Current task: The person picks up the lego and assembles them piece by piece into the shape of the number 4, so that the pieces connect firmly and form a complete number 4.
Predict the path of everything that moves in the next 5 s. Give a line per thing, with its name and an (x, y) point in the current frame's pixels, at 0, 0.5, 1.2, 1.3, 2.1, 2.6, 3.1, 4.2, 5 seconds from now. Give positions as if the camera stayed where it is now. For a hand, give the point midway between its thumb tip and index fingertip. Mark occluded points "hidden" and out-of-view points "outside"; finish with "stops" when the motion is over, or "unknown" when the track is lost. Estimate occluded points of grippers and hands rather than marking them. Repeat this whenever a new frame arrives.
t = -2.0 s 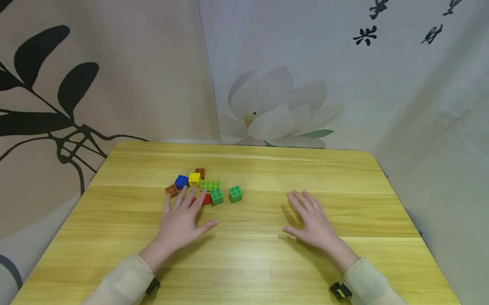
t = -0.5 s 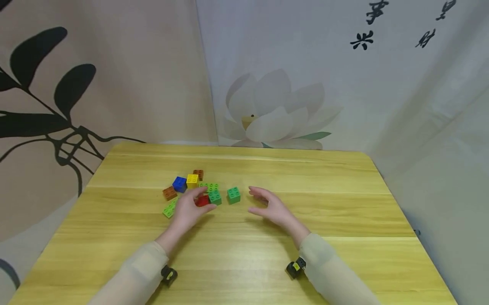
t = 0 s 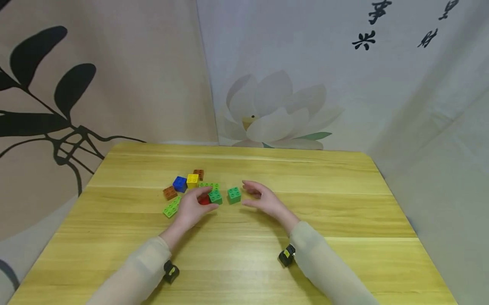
green square lego brick: (234, 195) (234, 195) (241, 205) (242, 206) (256, 214) (257, 214) (257, 216) stops
green square lego brick: (215, 197) (220, 207) (221, 208) (221, 208) (233, 208) (248, 208) (255, 206) (259, 207) (258, 207)
left hand: (211, 196) (214, 206) (215, 206) (215, 206) (227, 206) (241, 205) (249, 204) (254, 204) (254, 204)
right hand: (239, 191) (235, 199) (238, 204) (240, 205) (254, 214) stops

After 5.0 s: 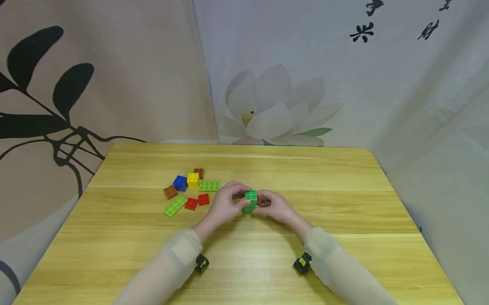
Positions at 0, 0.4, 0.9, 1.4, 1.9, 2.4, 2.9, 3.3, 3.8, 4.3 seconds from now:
left hand: (247, 195) (247, 195) (247, 196) (247, 197) (247, 197) (247, 198) (247, 198) (246, 198) (247, 198) (237, 199)

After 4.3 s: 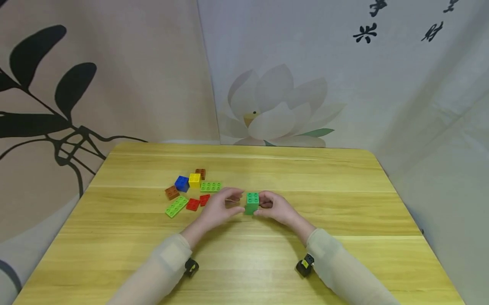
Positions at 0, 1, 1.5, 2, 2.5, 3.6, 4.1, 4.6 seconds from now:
lime green long lego plate: (176, 206) (176, 206) (176, 206) (177, 205) (176, 204) (175, 201) (191, 199) (216, 200)
left hand: (239, 199) (192, 199) (179, 199) (176, 202) (177, 204) (173, 201) (189, 198) (214, 200)

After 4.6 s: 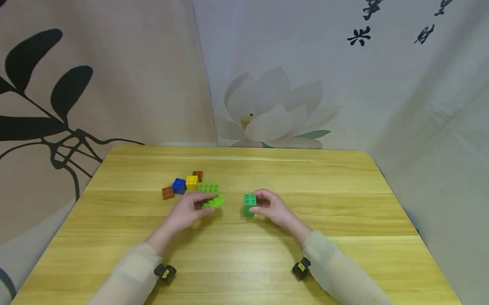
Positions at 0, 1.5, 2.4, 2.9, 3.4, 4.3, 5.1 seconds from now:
lime green long lego plate: (213, 202) (245, 198) stops
left hand: (211, 202) (242, 197) stops

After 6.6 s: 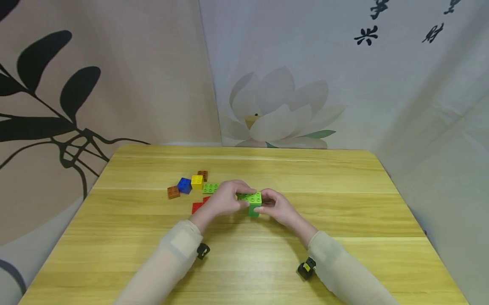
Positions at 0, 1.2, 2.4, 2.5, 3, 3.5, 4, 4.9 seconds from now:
lime green long lego plate: (212, 188) (212, 188) (215, 188) (215, 188) (215, 189) (214, 189) (214, 189) (220, 182)
yellow square lego brick: (197, 182) (197, 182) (192, 175) stops
left hand: (248, 197) (227, 183) (215, 187) (215, 187) (215, 188) (214, 188) (214, 189) (220, 182)

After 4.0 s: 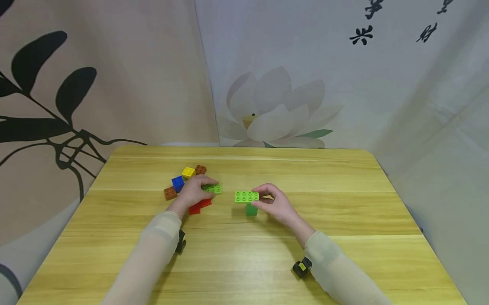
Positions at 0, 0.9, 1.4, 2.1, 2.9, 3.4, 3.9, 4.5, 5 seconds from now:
lime green long lego plate: (212, 189) (218, 182) (230, 186) (234, 194) stops
left hand: (212, 189) (218, 182) (231, 187) (237, 194) stops

